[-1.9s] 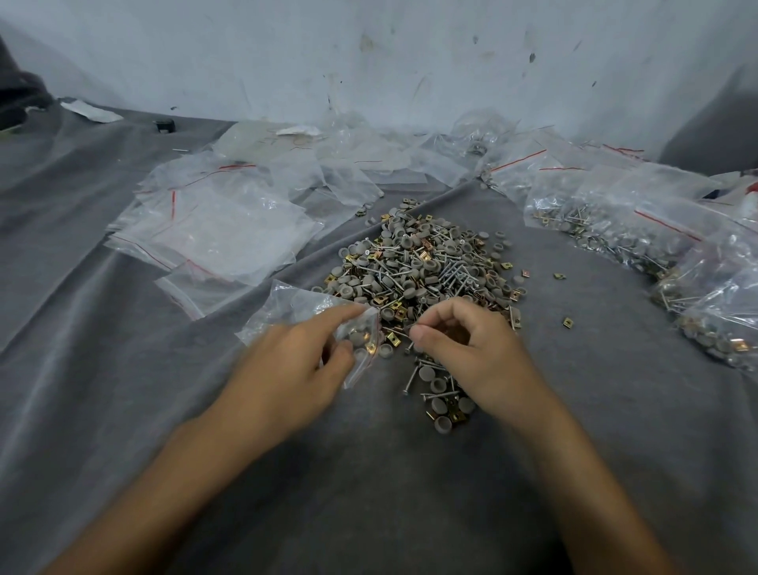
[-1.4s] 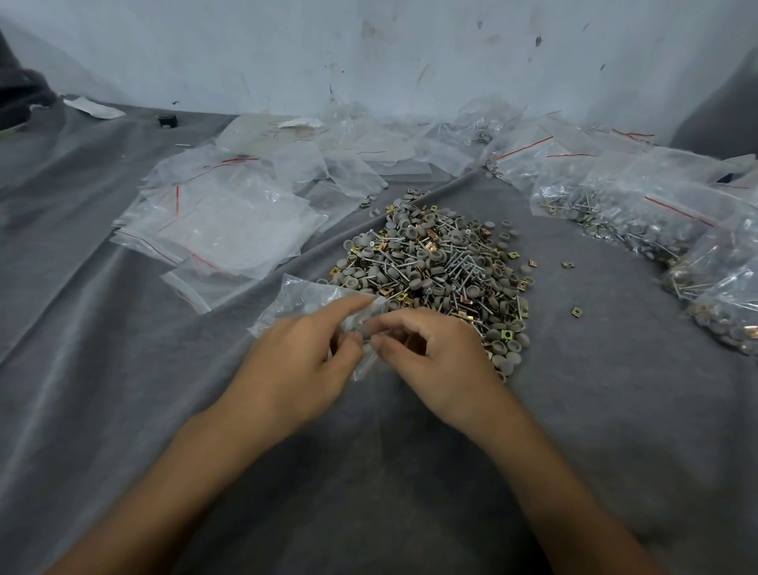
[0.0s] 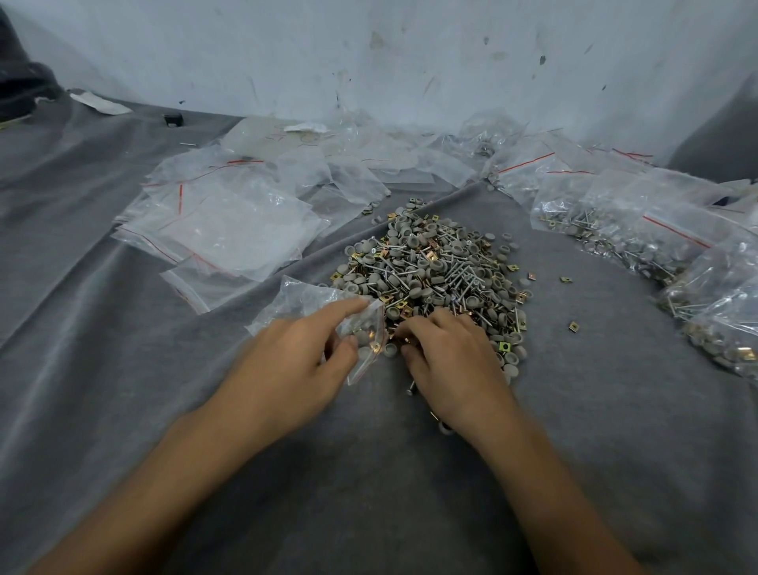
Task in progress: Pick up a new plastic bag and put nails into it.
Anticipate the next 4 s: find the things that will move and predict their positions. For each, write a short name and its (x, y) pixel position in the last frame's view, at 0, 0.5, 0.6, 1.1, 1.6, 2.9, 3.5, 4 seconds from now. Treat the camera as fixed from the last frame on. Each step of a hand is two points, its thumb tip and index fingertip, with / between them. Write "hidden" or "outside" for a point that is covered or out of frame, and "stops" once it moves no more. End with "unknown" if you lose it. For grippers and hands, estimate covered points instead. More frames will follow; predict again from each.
right hand: (403, 338)/(399, 324) (404, 314)/(394, 313) (388, 322)/(377, 316) (385, 345)/(376, 335) (376, 346)/(383, 336) (461, 381)/(458, 379) (447, 398)/(432, 394) (436, 390)/(440, 385)

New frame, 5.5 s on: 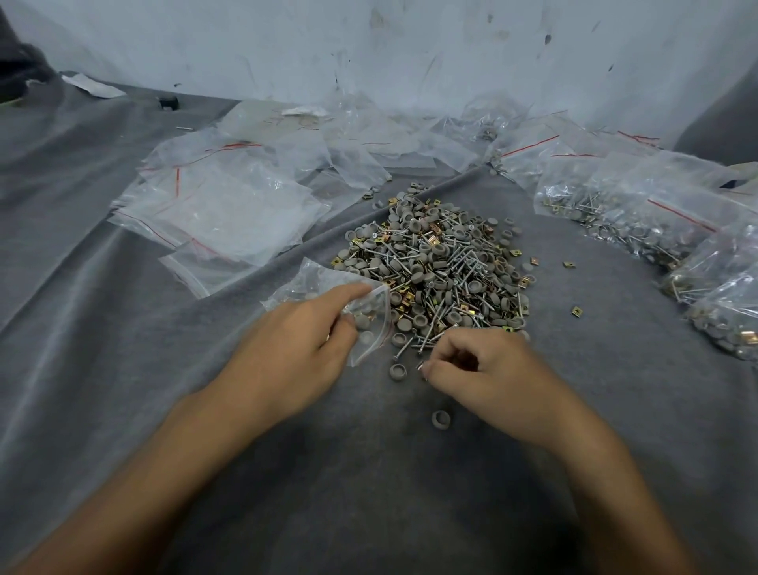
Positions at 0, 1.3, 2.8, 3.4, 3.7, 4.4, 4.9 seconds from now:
thin silver nail: hidden hidden (429, 364) hidden hidden (393, 324) hidden
right hand: (421, 361)/(434, 375) (413, 310)/(405, 315) (431, 336)/(429, 342) (385, 321)/(371, 305) (422, 353)/(420, 343) (401, 332)/(394, 329) (388, 346)/(369, 334)

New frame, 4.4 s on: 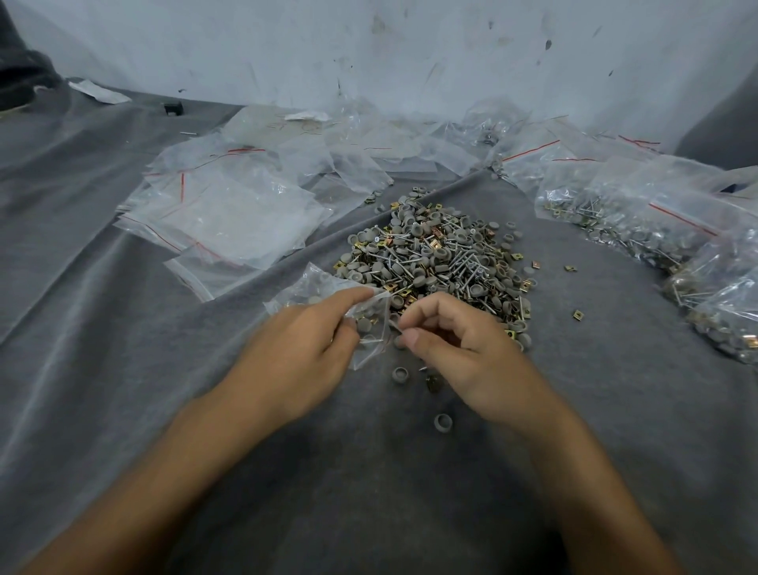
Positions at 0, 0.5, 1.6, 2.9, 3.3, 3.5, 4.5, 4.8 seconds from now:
thin silver nail: (396, 327) hidden (378, 334) hidden hidden hidden hidden hidden
left hand: (353, 312)/(376, 279) (352, 313)/(375, 279) (351, 311)/(376, 278) (352, 311)/(378, 277) (350, 314)/(378, 279) (348, 310)/(374, 277) (350, 301)/(364, 268) (352, 303)/(370, 275)
right hand: (404, 335)/(397, 333) (391, 349)/(372, 338) (397, 332)/(386, 331) (375, 336)/(374, 336) (367, 340)/(362, 307) (412, 314)/(404, 302) (402, 311)/(397, 317) (369, 323)/(354, 306)

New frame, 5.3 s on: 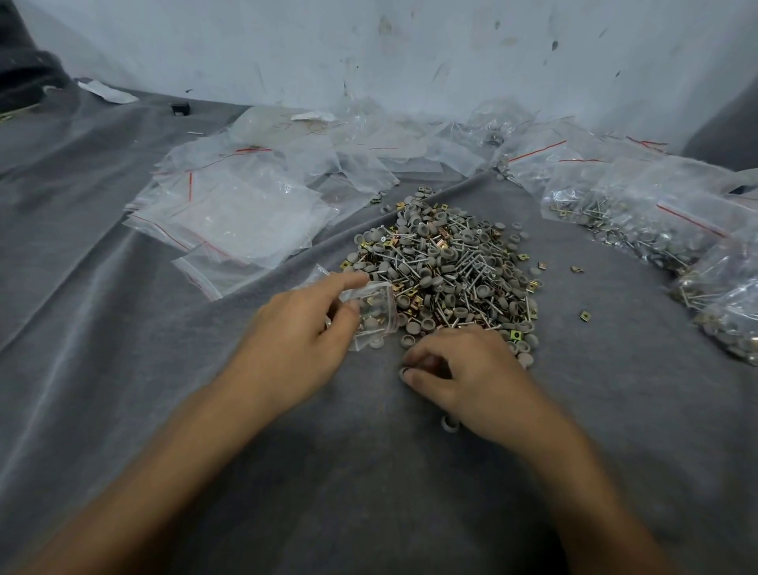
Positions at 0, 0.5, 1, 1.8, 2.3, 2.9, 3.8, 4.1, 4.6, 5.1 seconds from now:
right hand: (400, 370)/(403, 369) (386, 341)/(393, 331) (444, 425)/(431, 402) (379, 332)/(388, 324) (482, 351)/(488, 351) (452, 377)/(433, 343) (420, 334)/(418, 324) (400, 328)/(392, 315) (401, 328)/(390, 304) (389, 324)/(387, 316)

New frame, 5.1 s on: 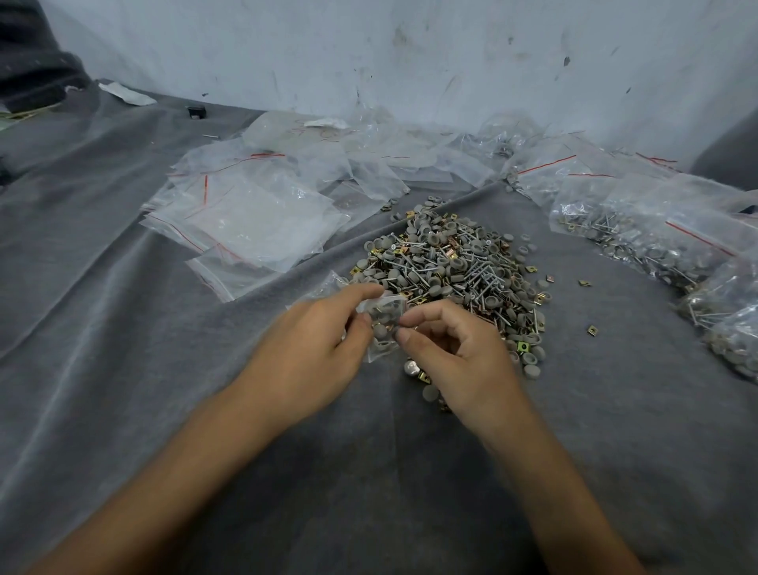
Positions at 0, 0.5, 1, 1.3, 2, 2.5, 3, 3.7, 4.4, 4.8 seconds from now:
small clear zip bag with red seal: (364, 311) (365, 311) (366, 311) (367, 312) (366, 311) (365, 312) (395, 349) (400, 313) (412, 349) (416, 356)
left hand: (371, 309)/(390, 281) (369, 309)/(390, 282) (370, 310)/(391, 282) (374, 312)/(394, 283) (370, 309)/(392, 280) (374, 314)/(395, 283) (404, 352)/(428, 303) (383, 290)/(382, 282) (389, 288)/(394, 291) (407, 300)/(415, 293)
right hand: (399, 332)/(398, 324) (415, 358)/(413, 354) (415, 359)/(413, 355) (402, 343)/(402, 332) (419, 369)/(424, 368) (394, 334)/(399, 319) (403, 331)/(388, 313) (424, 302)/(418, 276) (416, 311)/(413, 298) (415, 311)/(412, 298)

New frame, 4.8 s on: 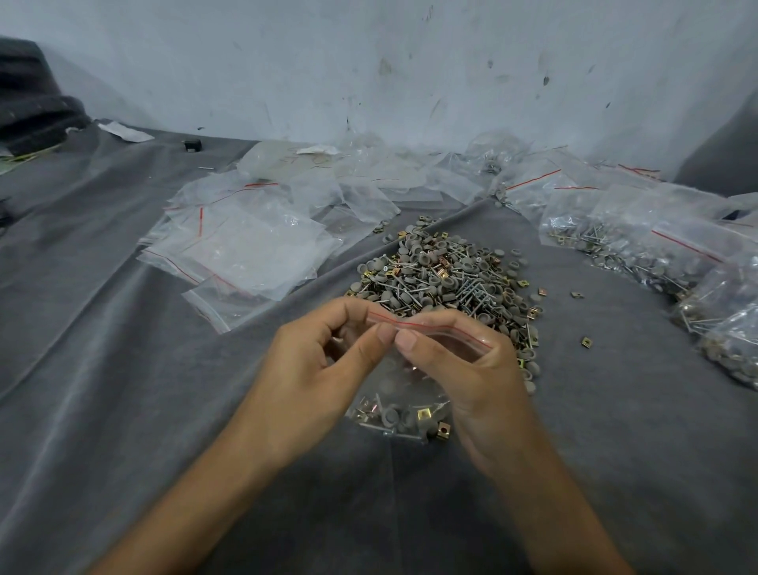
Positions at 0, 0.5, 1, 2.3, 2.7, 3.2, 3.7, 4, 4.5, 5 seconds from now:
small clear zip bag with red seal: (405, 382) (404, 383) (402, 378) (382, 384) (388, 368) (388, 375) (395, 380) (400, 386) (399, 385) (402, 391)
left hand: (393, 326)/(401, 318) (394, 328)/(398, 321) (381, 319)/(380, 323) (394, 336)/(390, 333) (354, 313)/(351, 315) (379, 330)/(374, 329) (386, 336)/(382, 329) (401, 342)/(400, 329) (393, 336)/(391, 333) (406, 349)/(408, 339)
right hand: (402, 336)/(399, 323) (407, 333)/(404, 327) (421, 333)/(426, 338) (411, 336)/(410, 337) (441, 321)/(441, 333) (423, 339)/(420, 332) (411, 345)/(410, 329) (408, 347)/(409, 332) (413, 341)/(412, 330) (417, 346)/(418, 348)

